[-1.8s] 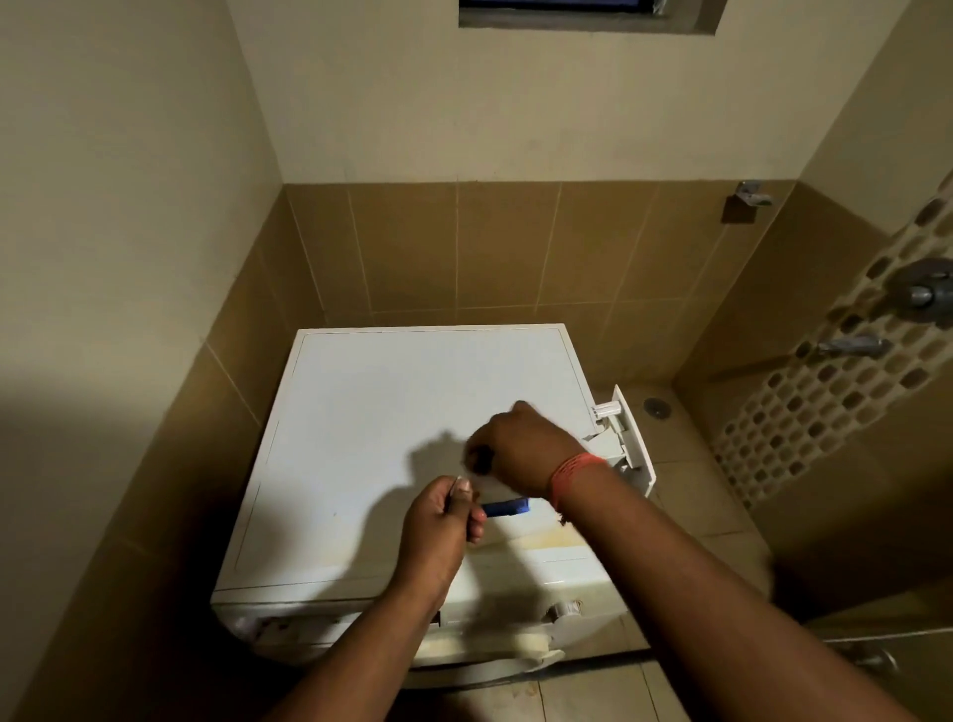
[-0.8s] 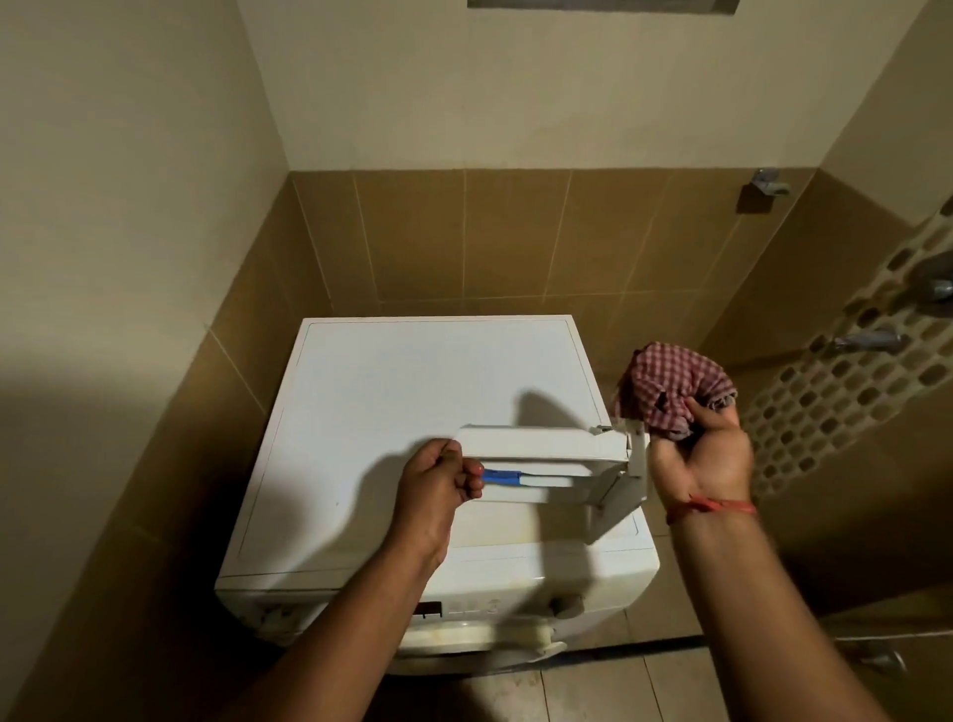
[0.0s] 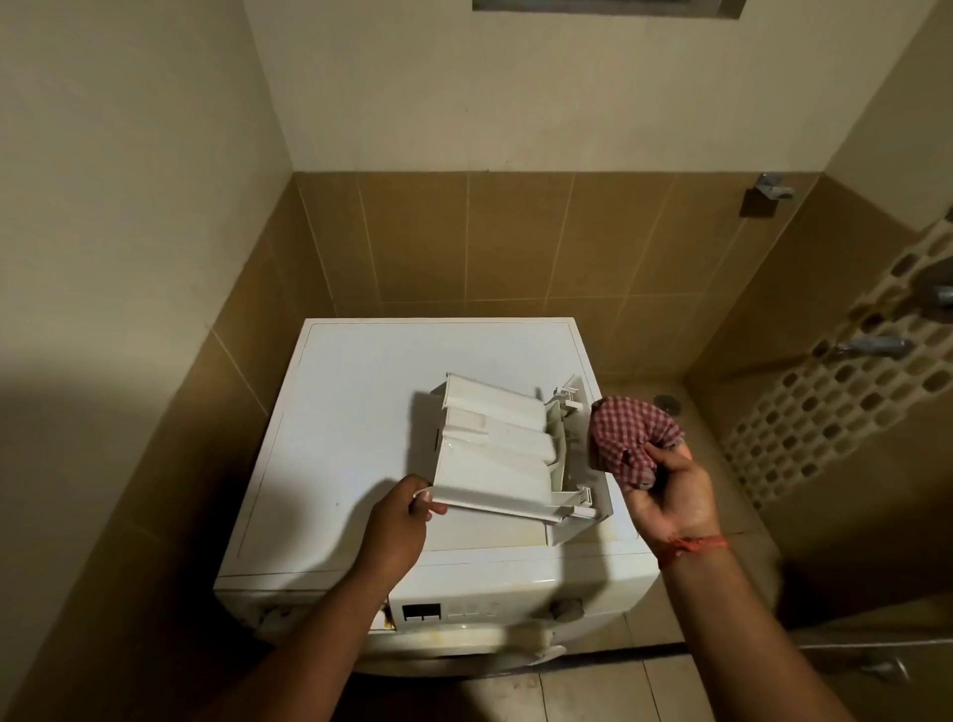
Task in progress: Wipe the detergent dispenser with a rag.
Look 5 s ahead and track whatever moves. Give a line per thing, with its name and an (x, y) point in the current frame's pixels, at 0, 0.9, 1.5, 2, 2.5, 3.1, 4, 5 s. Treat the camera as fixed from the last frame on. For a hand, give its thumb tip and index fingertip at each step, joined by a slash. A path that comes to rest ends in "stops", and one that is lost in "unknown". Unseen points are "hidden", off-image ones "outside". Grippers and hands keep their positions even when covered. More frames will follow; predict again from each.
white detergent dispenser drawer: (515, 453) (496, 464) stops
red checkered rag: (633, 438) (493, 465) (439, 496) (454, 489) (473, 482) (512, 485) (485, 441) (481, 437)
left hand: (424, 497)/(432, 506) (431, 487)/(440, 424) (417, 453)/(457, 430) (426, 459)/(458, 436) (418, 462)/(457, 437) (417, 466)/(459, 436) (453, 542)/(467, 501) (451, 552)/(472, 484)
right hand: (639, 449)/(642, 411) (498, 525)/(475, 488) (451, 539)/(424, 522) (466, 519)/(447, 509) (467, 508)/(458, 482) (522, 499)/(503, 489) (492, 472)/(483, 464) (495, 455)/(479, 449)

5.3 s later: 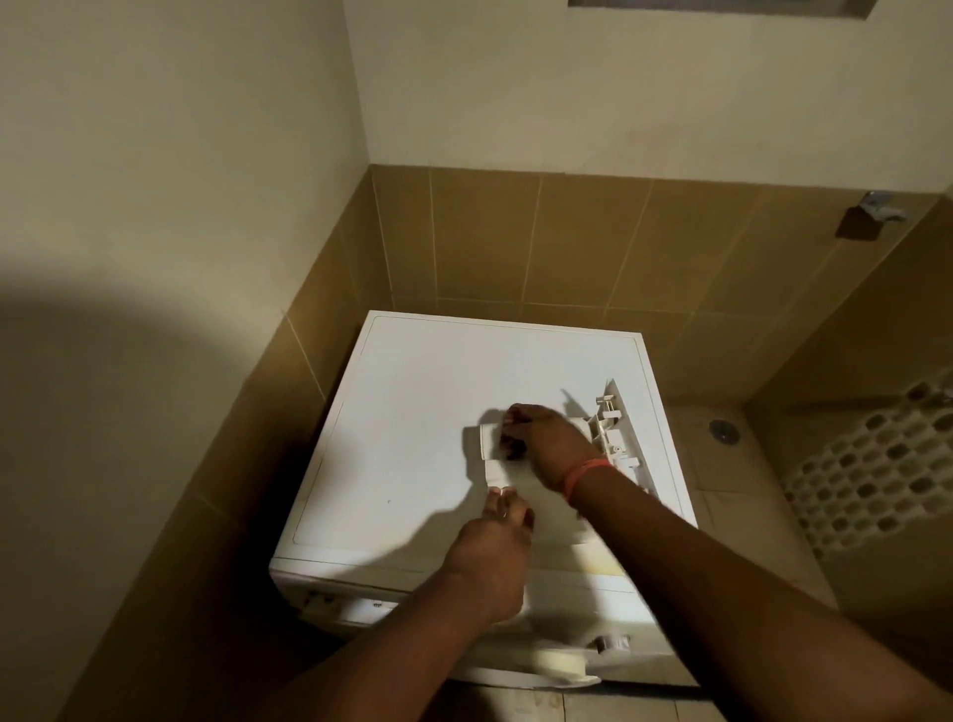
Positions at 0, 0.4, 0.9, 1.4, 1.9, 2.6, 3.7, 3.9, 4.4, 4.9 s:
white detergent dispenser drawer: (557, 482) (557, 480) (557, 483) (562, 482) (559, 484) (560, 484) (578, 481) (570, 482) (550, 463) (552, 468)
red checkered rag: (514, 432) (551, 421) (543, 421) (516, 423) (527, 411) (494, 414) (702, 504) (681, 477) (573, 521) (570, 505)
left hand: (507, 569)/(525, 498) (521, 566)/(527, 502) (550, 580)/(530, 502) (549, 584)/(532, 504) (547, 581)/(532, 505) (552, 579)/(528, 509) (541, 495)/(537, 426) (540, 499)/(525, 432) (503, 471)/(495, 427) (503, 468)/(494, 427)
right hand: (523, 451)/(513, 450) (563, 432)/(546, 428) (547, 444)/(523, 424) (527, 458)/(501, 431) (534, 423)/(528, 422) (502, 425)/(497, 420) (697, 535)/(717, 487) (675, 505)/(688, 462) (587, 557)/(583, 506) (567, 531)/(574, 499)

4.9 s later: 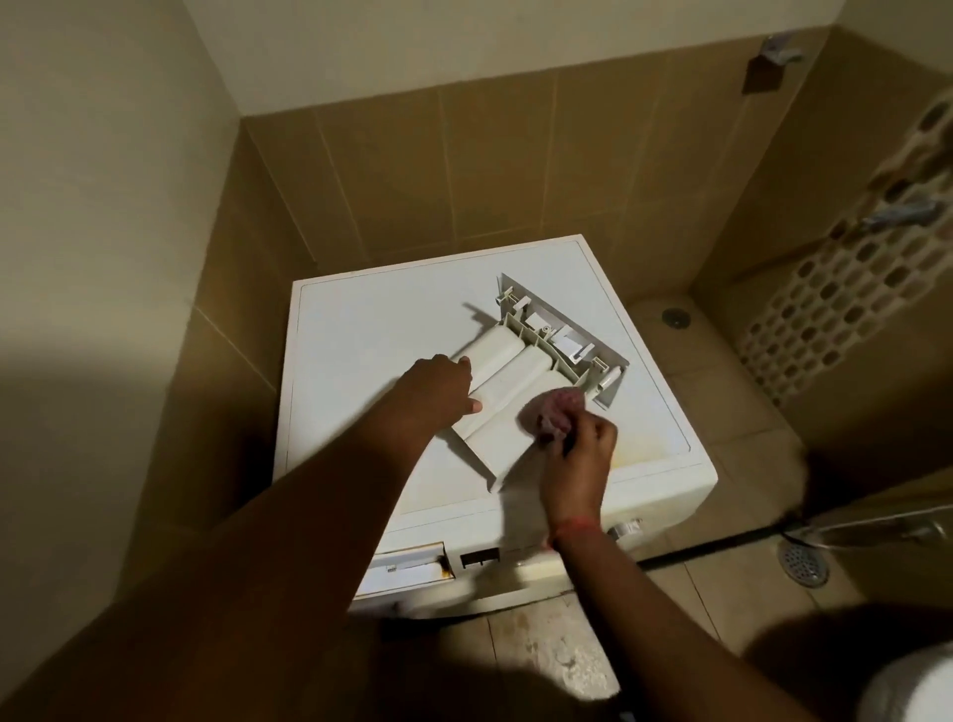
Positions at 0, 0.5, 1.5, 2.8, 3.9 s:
red checkered rag: (554, 414) (567, 418) (547, 352) (606, 289) (616, 347)
left hand: (477, 398)/(458, 360) (479, 397)/(456, 358) (476, 396)/(457, 354) (476, 403)/(467, 352) (523, 441)/(493, 392)
right hand: (556, 439)/(556, 406) (573, 447)/(573, 413) (577, 357)/(555, 331) (628, 286)/(597, 272) (598, 364)/(589, 355)

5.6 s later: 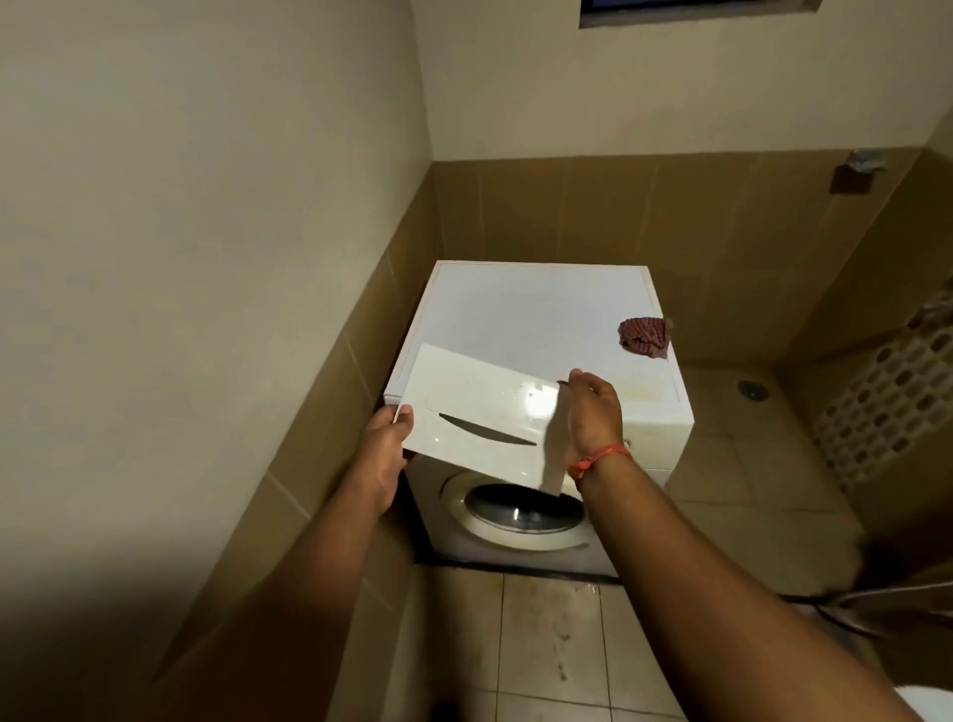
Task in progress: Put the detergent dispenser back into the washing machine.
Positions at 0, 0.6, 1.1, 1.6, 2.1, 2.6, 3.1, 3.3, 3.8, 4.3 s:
white detergent dispenser drawer: (488, 421) (415, 473) (407, 479) (419, 464) (420, 458) (425, 459) stops
left hand: (412, 409)/(423, 407) (357, 449)/(366, 481) (351, 480)/(352, 496) (366, 472)/(362, 482) stops
right hand: (571, 375)/(575, 375) (483, 459)/(490, 436) (452, 496)/(443, 503) (452, 483)/(449, 483) (457, 485)/(450, 471) (460, 487)/(451, 468) (461, 489)/(451, 468) (458, 482)/(450, 469) (461, 487)/(462, 472) (467, 486)/(474, 473)

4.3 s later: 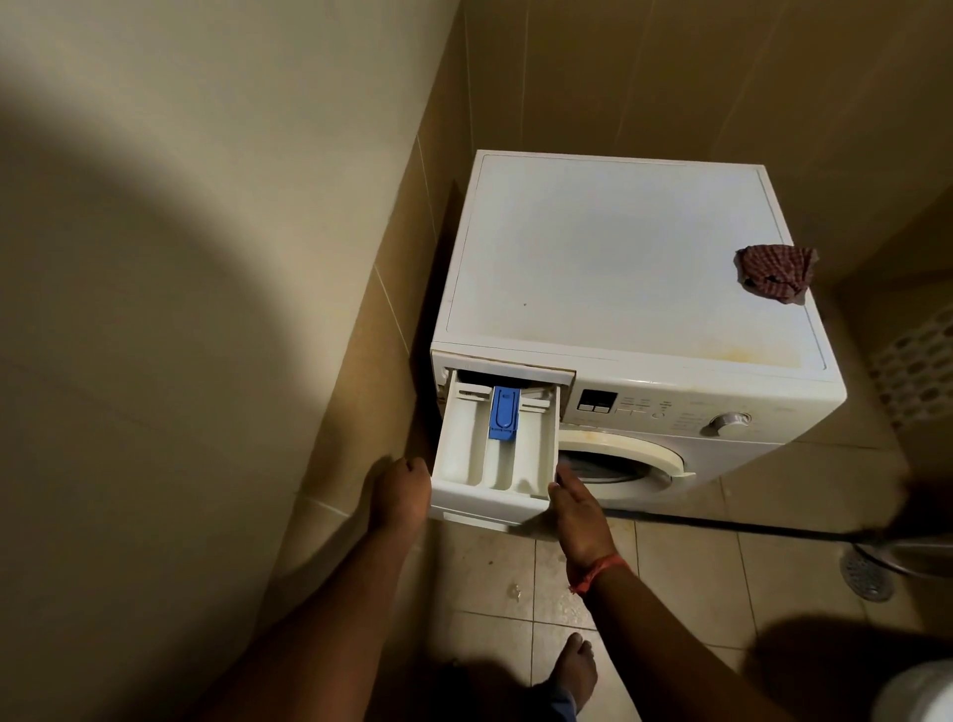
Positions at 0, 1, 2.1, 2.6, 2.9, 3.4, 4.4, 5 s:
white detergent dispenser drawer: (496, 450) (497, 441) (499, 402) (497, 373) (497, 376) (501, 382) (497, 418) (498, 441)
left hand: (412, 463)/(417, 472) (411, 454)/(426, 465) (474, 402)/(446, 356) (477, 365)/(459, 311) (479, 365)/(453, 314) (465, 341)/(463, 371) (467, 419)/(457, 437) (462, 453)/(406, 419)
right hand: (556, 483)/(557, 461) (555, 477)/(555, 451) (538, 420)/(550, 371) (542, 387)/(558, 330) (540, 380)/(559, 339) (536, 352)/(523, 379) (531, 427)/(562, 420) (540, 487)/(547, 454)

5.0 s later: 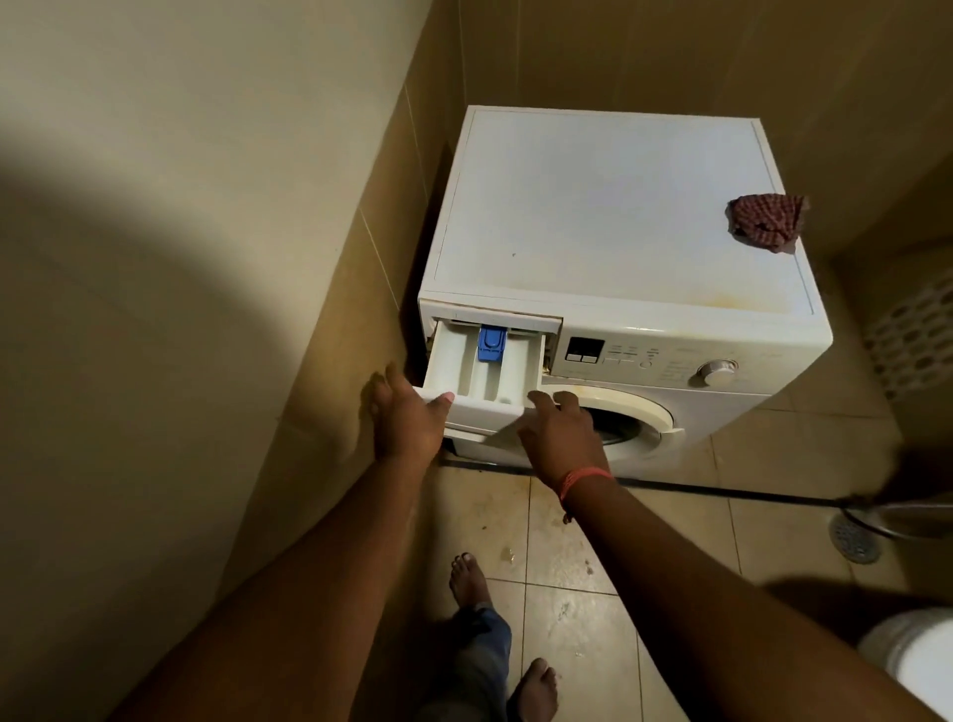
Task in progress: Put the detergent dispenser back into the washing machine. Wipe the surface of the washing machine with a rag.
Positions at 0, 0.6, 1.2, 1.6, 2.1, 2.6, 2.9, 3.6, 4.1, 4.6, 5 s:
white detergent dispenser drawer: (482, 381) (486, 370) (497, 325) (520, 320) stops
red checkered rag: (767, 220) (767, 220) (767, 220) (767, 220) (749, 222) (732, 249) (745, 285) (759, 306) (754, 300) (736, 269) (718, 222)
left hand: (447, 395)/(392, 363) (442, 409)/(446, 368) (469, 317)/(484, 261) (590, 274)/(590, 221) (695, 263)/(684, 224) (683, 284)/(646, 260) (728, 303)/(672, 284) (765, 312)/(696, 297) (773, 272)/(719, 257) (737, 252)/(684, 243) (722, 214)/(665, 209)
right hand: (525, 428)/(532, 398) (550, 422)/(536, 382) (536, 343)/(550, 283) (622, 298)/(645, 261) (770, 196)/(772, 167) (751, 249)/(739, 223) (770, 286)/(751, 254) (800, 313)/(761, 286) (800, 305)/(760, 279) (779, 278)/(740, 251) (753, 227)/(720, 205)

